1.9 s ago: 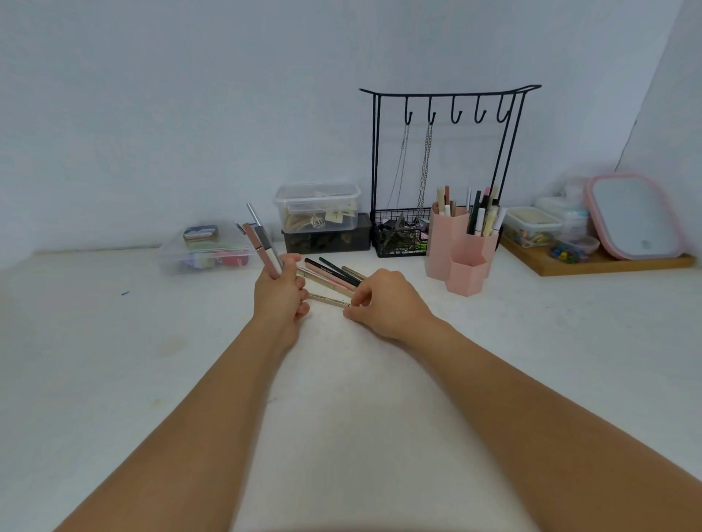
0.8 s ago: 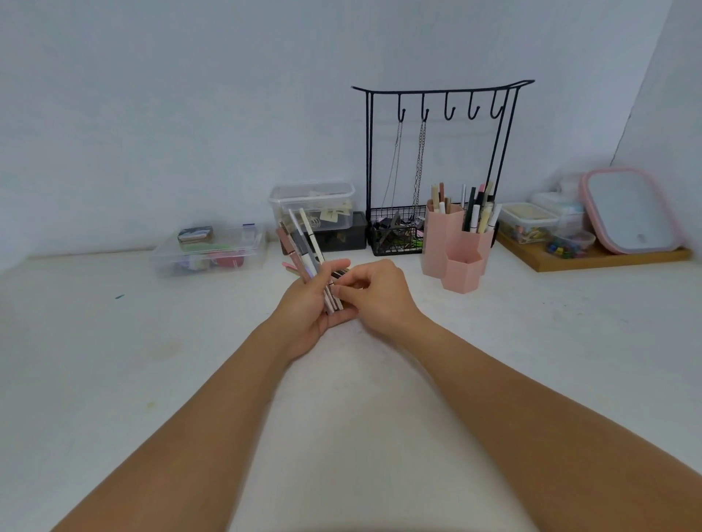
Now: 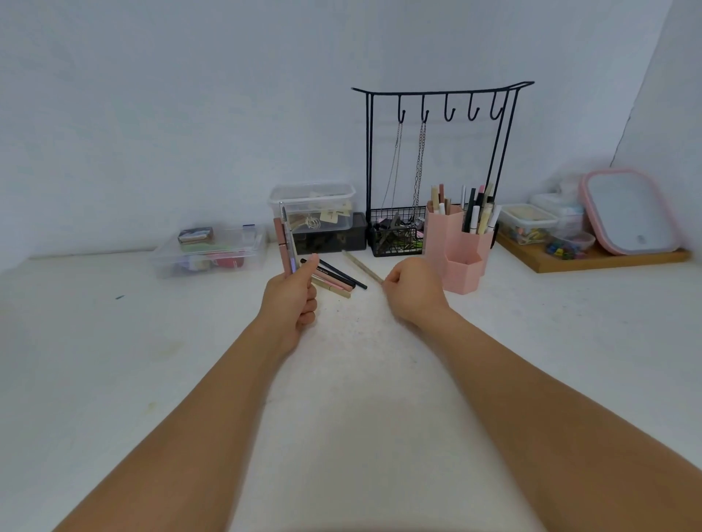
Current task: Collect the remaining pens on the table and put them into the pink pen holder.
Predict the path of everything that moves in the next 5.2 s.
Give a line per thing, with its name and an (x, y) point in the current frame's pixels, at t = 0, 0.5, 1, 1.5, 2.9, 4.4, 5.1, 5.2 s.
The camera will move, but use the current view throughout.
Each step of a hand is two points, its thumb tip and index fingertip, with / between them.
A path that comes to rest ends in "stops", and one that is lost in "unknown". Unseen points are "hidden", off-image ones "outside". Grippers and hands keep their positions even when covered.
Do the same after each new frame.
bunch of pens: (288, 255) (302, 256) (290, 256) (283, 252) (286, 255) (286, 253) (285, 250) (273, 247)
slim gold pen: (367, 270) (312, 247) (278, 247) (284, 242) hidden hidden hidden hidden
thin black pen: (341, 273) (341, 273) (341, 273) (342, 273) (271, 248) (287, 245) hidden hidden
thick black pen: (329, 273) (329, 273) (329, 273) (329, 273) (329, 273) (346, 234) (287, 244) (274, 241)
left hand: (318, 256)/(300, 282) (342, 243)/(342, 272) (309, 249)/(323, 282) (317, 257)/(307, 278) (319, 253)/(320, 280) (313, 257)/(316, 275) (315, 253)/(316, 273) (302, 248)/(299, 270)
right hand: (390, 282)/(388, 290) (323, 282)/(320, 280) (359, 271)/(355, 264) (367, 286)/(366, 276) (320, 288)/(320, 292) (348, 269)/(347, 270) (322, 284)/(321, 277) (355, 263)/(353, 259)

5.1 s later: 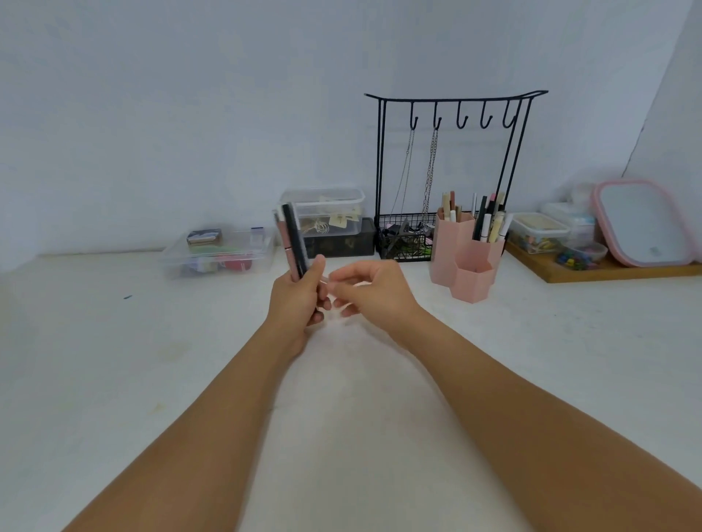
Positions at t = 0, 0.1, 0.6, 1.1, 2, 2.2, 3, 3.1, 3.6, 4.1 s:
bunch of pens: (295, 255) (283, 251) (285, 255) (292, 252) (292, 253) (293, 253) (303, 255) (302, 255) (310, 256) (296, 254)
dusty rose pen: (344, 288) (344, 288) (350, 290) (298, 243) (289, 249) (290, 249) hidden hidden hidden hidden
pink and silver pen: hidden hidden hidden hidden hidden (345, 294) (358, 246) (340, 244) (316, 262) (303, 257)
gold pen with dark bands: (334, 291) (334, 291) (334, 291) (334, 291) (334, 291) (349, 298) (369, 304) stops
left hand: (324, 257)/(324, 278) (312, 253)/(308, 275) (312, 259)/(315, 276) (341, 253)/(327, 271) (329, 254)/(311, 278) (326, 254)/(311, 281) (338, 256)/(321, 283) (331, 248)/(329, 281) (338, 252)/(343, 284) (340, 267)/(317, 281)
right hand: (331, 289)/(331, 282) (364, 269)/(363, 265) (376, 294)/(374, 298) (322, 287)/(314, 293) (360, 300)/(355, 307) (374, 306)/(367, 304) (359, 277)/(358, 275) (341, 275)/(341, 272) (328, 296)/(328, 293) (375, 286)/(378, 288)

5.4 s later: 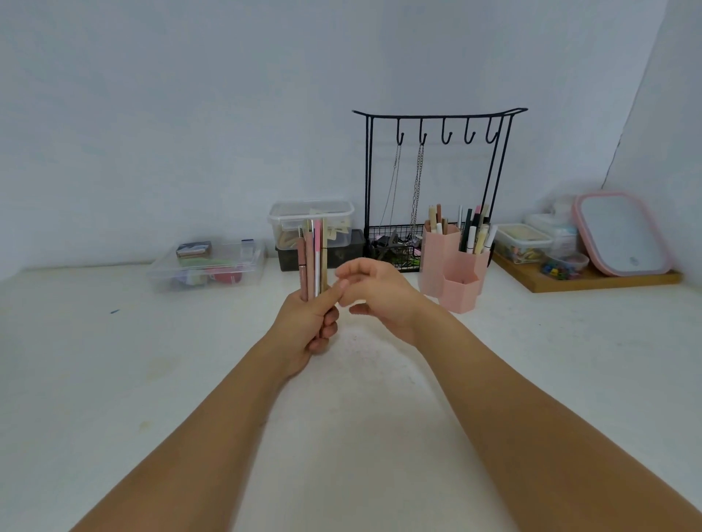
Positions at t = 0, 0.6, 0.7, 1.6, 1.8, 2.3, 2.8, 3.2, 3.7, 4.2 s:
bunch of pens: (314, 269) (387, 273) (395, 278) (376, 270) (391, 260) (392, 256) (399, 265) (402, 266) (415, 256) (423, 250)
pink and silver pen: (317, 268) (394, 268) (403, 275) (378, 272) (394, 252) (401, 259) (404, 268) (405, 269) (418, 256) (425, 252)
pink pen holder: (453, 269) (453, 269) (453, 269) (394, 275) (367, 287) (366, 288) (368, 288) (369, 286) (393, 264) (398, 261)
left hand: (347, 282)/(335, 300) (380, 320)/(360, 293) (375, 322)/(360, 298) (360, 300)/(345, 280) (369, 304)/(337, 262) (369, 314)/(340, 260) (367, 314)/(336, 261) (360, 303)/(340, 264) (348, 309)/(347, 279) (334, 289)/(340, 273)
right hand: (338, 300)/(331, 281) (361, 259)/(358, 280) (369, 266)/(369, 289) (374, 284)/(381, 293) (371, 267)/(371, 278) (369, 245)/(365, 264) (373, 249)/(408, 226) (350, 288)/(401, 243) (376, 284)/(404, 253) (385, 286)/(414, 248)

